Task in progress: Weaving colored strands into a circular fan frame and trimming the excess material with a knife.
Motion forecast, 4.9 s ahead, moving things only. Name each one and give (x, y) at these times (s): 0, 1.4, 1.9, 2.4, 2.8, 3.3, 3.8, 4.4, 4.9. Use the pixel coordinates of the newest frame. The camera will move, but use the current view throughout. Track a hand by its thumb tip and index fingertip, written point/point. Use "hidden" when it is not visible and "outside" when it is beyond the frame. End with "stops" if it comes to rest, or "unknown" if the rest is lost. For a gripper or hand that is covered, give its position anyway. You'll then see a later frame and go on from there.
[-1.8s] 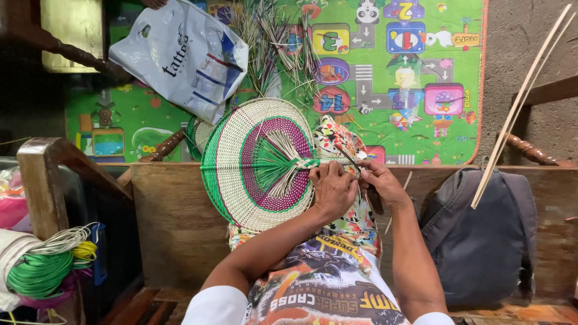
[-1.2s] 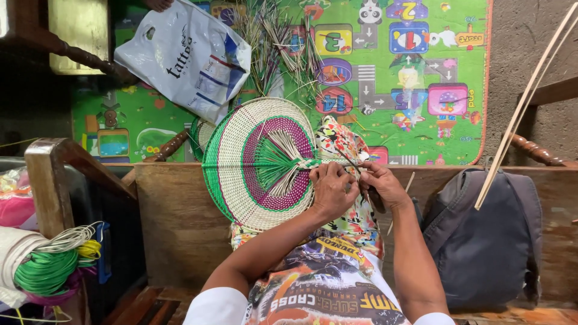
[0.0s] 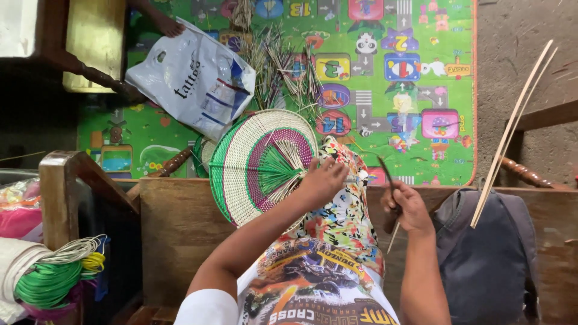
round woven fan with purple and green rings: (266, 168) (276, 196) (314, 214) (332, 208) (335, 211) (336, 207) (335, 207) stops
knife with dark wooden handle: (394, 194) (389, 157) (367, 135) (389, 144) (391, 144) (395, 146) (392, 148) stops
left hand: (343, 189)/(347, 174) (298, 108)/(284, 111) (346, 124)/(330, 113) (361, 135)/(364, 129) (369, 138)/(375, 130) (377, 150)/(374, 144) (373, 148)/(368, 143) (363, 144)/(366, 141) (371, 152)/(360, 151)
right hand: (393, 190)/(387, 182) (399, 148)/(385, 146) (367, 124)/(361, 106) (390, 130)/(384, 119) (393, 128)/(390, 124) (398, 129)/(395, 126) (393, 135)/(392, 125) stops

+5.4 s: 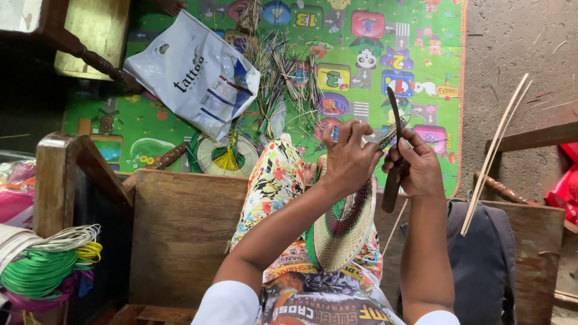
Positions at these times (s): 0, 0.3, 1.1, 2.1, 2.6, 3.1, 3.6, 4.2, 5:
left hand: (377, 152)/(369, 154) (377, 152)/(370, 154) (380, 152)/(374, 152) (379, 152)/(375, 153) (379, 153)/(375, 155) (323, 91)/(321, 69) (381, 145)/(375, 146) (375, 141)/(379, 137) (375, 143)/(381, 150)

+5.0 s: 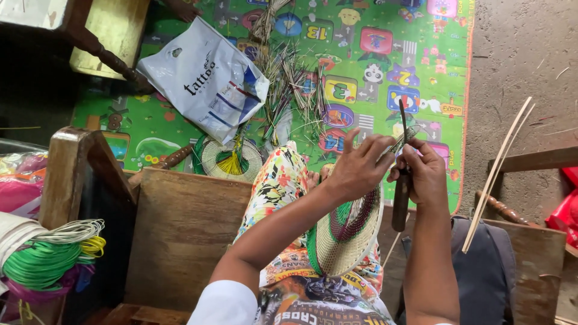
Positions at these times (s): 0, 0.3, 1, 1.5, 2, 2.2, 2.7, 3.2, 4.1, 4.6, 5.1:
round woven fan with purple and green rings: (346, 217) (346, 211) (349, 216) (351, 217) (347, 214) (347, 210) (358, 199) (341, 209) stops
knife with dark wooden handle: (404, 166) (404, 168) (408, 170) (408, 170) (405, 169) (404, 170) (422, 162) (404, 167) (406, 169) (400, 163) (404, 162)
left hand: (382, 154)/(388, 161) (347, 105)/(343, 84) (387, 160)/(384, 157) (388, 159)/(384, 160) (396, 151)/(389, 149) (356, 96)/(352, 97) (405, 153)/(396, 140) (379, 168)/(376, 148) (376, 162)/(372, 162) (376, 164)/(372, 163) (375, 162)/(358, 126)
right hand: (407, 147)/(405, 141) (407, 148)/(406, 145) (411, 150)/(411, 144) (410, 148)/(409, 142) (407, 147)/(409, 142) (406, 149)/(407, 143) (423, 146)/(420, 130) (407, 159)/(398, 140) (400, 157)/(393, 140) (396, 157)/(390, 142) (397, 150)/(393, 136)

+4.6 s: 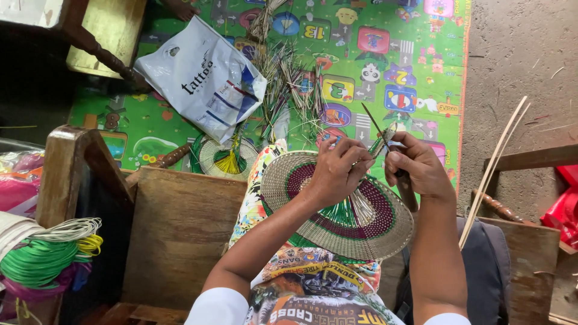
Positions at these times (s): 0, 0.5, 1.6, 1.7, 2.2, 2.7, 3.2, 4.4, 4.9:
round woven fan with purple and green rings: (337, 206) (339, 203) (335, 201) (335, 201) (334, 201) (333, 200) (331, 201) (315, 211) (313, 215)
knife with dark wooden handle: (395, 161) (399, 159) (390, 166) (390, 166) (386, 163) (388, 163) (383, 168) (373, 190) (375, 193)
left hand: (371, 161)/(367, 161) (370, 160)/(353, 124) (361, 155)/(359, 157) (361, 155)/(358, 157) (364, 151)/(360, 154) (352, 147)/(348, 133) (360, 158)/(354, 153) (344, 176)/(338, 179) (346, 178)/(341, 181)
right hand: (391, 154)/(385, 140) (392, 147)/(388, 134) (388, 145)/(389, 134) (388, 145)/(389, 133) (387, 142)/(387, 132) (387, 140)/(386, 131) (384, 148)/(384, 135) (382, 169)/(380, 155) (384, 176)/(387, 153)

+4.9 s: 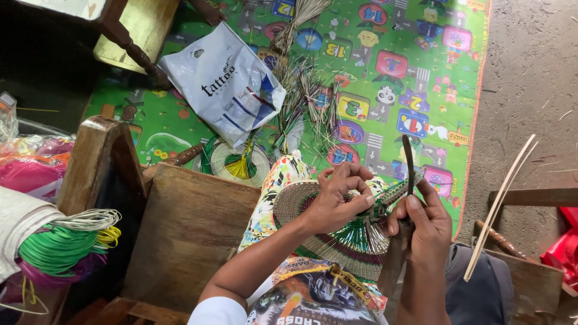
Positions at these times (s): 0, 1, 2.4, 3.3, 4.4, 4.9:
round woven fan with purple and green rings: (336, 231) (332, 227) (329, 205) (312, 212) (349, 146) hidden
knife with dark wooden handle: (405, 217) (394, 213) (411, 266) (413, 273) hidden hidden
left hand: (374, 199)/(368, 201) (375, 201)/(367, 201) (319, 152)/(323, 151) (312, 127)/(317, 129) (347, 139)/(348, 142) (331, 169)/(318, 154)
right hand: (411, 200)/(414, 178) (399, 191)/(401, 177) (407, 265)/(416, 264) (343, 229)/(334, 223) (398, 200)/(412, 201) (393, 196)/(405, 196)

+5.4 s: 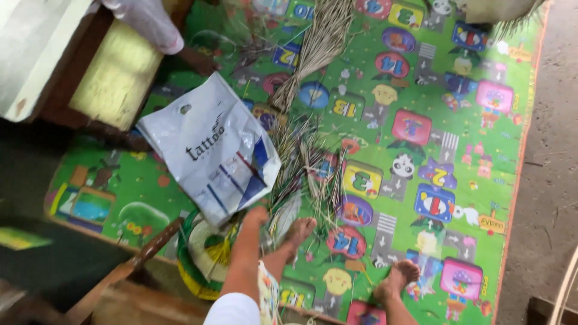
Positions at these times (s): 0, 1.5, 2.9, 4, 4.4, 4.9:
round woven fan with yellow and green rings: (211, 256) outside outside outside outside (337, 249)
left hand: (266, 220)/(265, 220) (273, 305)/(274, 297) outside outside outside outside/(215, 318)
right hand: (389, 281)/(402, 270) outside outside outside outside outside

